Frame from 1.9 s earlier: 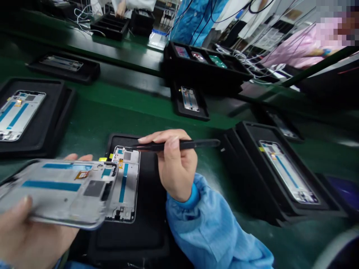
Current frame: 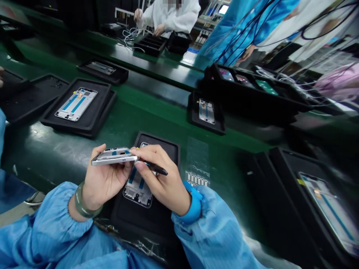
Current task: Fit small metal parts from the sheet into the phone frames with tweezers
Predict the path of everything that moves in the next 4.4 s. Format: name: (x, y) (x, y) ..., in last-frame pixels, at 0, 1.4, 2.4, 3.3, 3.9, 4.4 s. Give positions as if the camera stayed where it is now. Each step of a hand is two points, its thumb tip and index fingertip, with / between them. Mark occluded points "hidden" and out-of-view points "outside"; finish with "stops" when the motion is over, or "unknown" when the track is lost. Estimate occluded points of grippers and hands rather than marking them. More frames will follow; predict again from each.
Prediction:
black tweezers: (151, 166) (142, 139) (214, 126) (200, 152) (191, 152) (163, 152)
silver phone frame with blue strips: (114, 156) (110, 153) (53, 142) (62, 108) (70, 107) (134, 156)
left hand: (108, 147)/(115, 149) (106, 143)/(120, 139) (49, 140)/(58, 121) (99, 117)/(101, 111) (69, 116)/(58, 97) (130, 170)/(123, 139)
right hand: (138, 163)/(130, 153) (118, 157)/(115, 154) (181, 124)/(169, 121) (184, 146)/(181, 145) (177, 147)/(174, 150) (155, 148)/(152, 149)

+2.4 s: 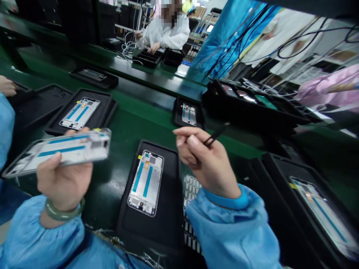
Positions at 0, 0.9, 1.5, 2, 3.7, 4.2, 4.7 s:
black tweezers: (213, 137) (199, 159) (191, 159) (165, 160) (181, 160) (175, 164) (174, 165)
silver phone frame with blue strips: (61, 152) (69, 118) (71, 116) (138, 164) (48, 95) (34, 99) (23, 102)
left hand: (56, 150)/(67, 132) (104, 126)/(106, 120) (72, 125)/(60, 105) (134, 178)/(126, 147) (54, 89)/(63, 93) unknown
right hand: (184, 135)/(172, 132) (184, 154)/(181, 153) (177, 154)/(174, 157) (158, 156)/(154, 157) (176, 157)/(171, 155) (170, 162)/(165, 160) (170, 164)/(165, 161)

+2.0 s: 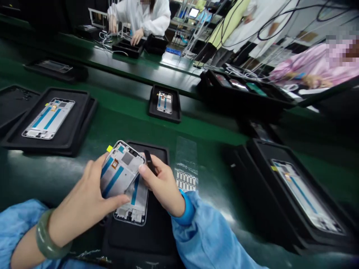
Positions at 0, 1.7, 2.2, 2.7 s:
black tweezers: (150, 162) (168, 158) (163, 162) (162, 163)
silver phone frame with blue strips: (119, 172) (1, 100) outside outside
left hand: (118, 186)/(107, 152) (6, 92)/(22, 96) unknown
right hand: (141, 160)/(138, 159) (162, 155)/(158, 153) (158, 161)/(153, 158) (158, 162)/(154, 158)

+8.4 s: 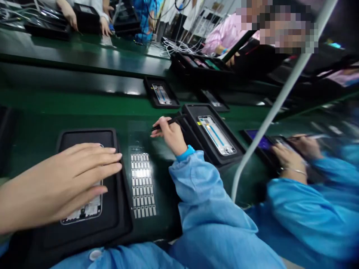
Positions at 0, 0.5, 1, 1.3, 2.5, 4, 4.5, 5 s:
black tweezers: (168, 123) (153, 153) (172, 160) (170, 163) (175, 163) (205, 155) (191, 148) (195, 150)
clear sheet of small metal parts: (142, 178) (145, 182) (157, 183) (156, 183) (152, 183) (144, 166) (141, 145) (141, 145)
left hand: (102, 192)/(119, 173) (142, 171)/(141, 152) (153, 161)/(146, 166) (152, 162)/(147, 164) (152, 162)/(149, 165) (149, 164)/(153, 141) (158, 250)/(160, 210) (145, 187)/(157, 171)
right hand: (159, 117)/(157, 125) (152, 156)/(148, 150) (156, 155)/(155, 161) (154, 158)/(153, 162) (160, 157)/(159, 164) (210, 146)/(194, 144) (184, 144)/(179, 145) (185, 144)/(183, 147)

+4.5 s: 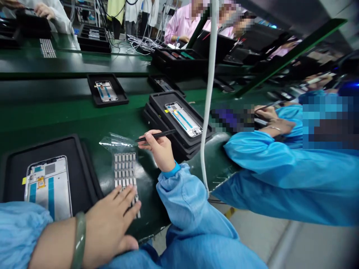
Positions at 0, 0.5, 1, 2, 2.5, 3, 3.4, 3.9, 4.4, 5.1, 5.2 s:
black tweezers: (156, 136) (160, 136) (145, 148) (75, 150) (58, 144) (60, 146) (59, 148) (61, 145) (58, 149) (53, 154) (54, 154)
left hand: (138, 246)/(141, 204) (122, 185)/(133, 166) (122, 183)/(134, 167) (67, 185)/(61, 199) (45, 194)/(40, 171) (44, 195)/(41, 172) (44, 191)/(51, 173) (48, 193)/(50, 169) (47, 193)/(51, 170) stops
right hand: (147, 133)/(146, 135) (148, 133)/(150, 136) (133, 148)/(139, 151) (50, 159)/(68, 156) (32, 149)/(50, 150) (35, 154)/(54, 153) (35, 157)/(51, 156) (41, 152)/(52, 148) (42, 154)/(48, 153) (41, 157)/(41, 159) (42, 157)/(44, 158)

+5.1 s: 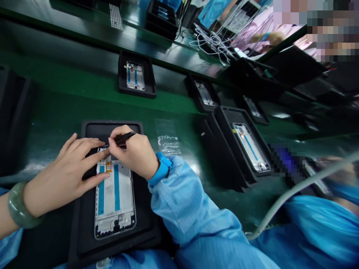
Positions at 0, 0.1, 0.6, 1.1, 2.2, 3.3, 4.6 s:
black tweezers: (122, 139) (122, 139) (124, 136) (125, 134) (164, 108) (203, 166) (209, 162)
silver phone frame with blue strips: (114, 191) (114, 191) (114, 191) (114, 191) (78, 136) (127, 72) (110, 84)
black foam tray: (116, 188) (116, 188) (116, 188) (116, 188) (90, 136) (132, 72) (111, 84)
left hand: (105, 175)/(109, 154) (105, 175)/(110, 154) (106, 174)/(110, 153) (105, 174)/(109, 153) (110, 149)/(116, 151) unknown
right hand: (111, 139)/(110, 140) (111, 138)/(112, 140) (109, 139)/(113, 139) (111, 136)/(114, 136) (159, 107)/(159, 118) (194, 158)/(194, 164) (209, 157)/(203, 156)

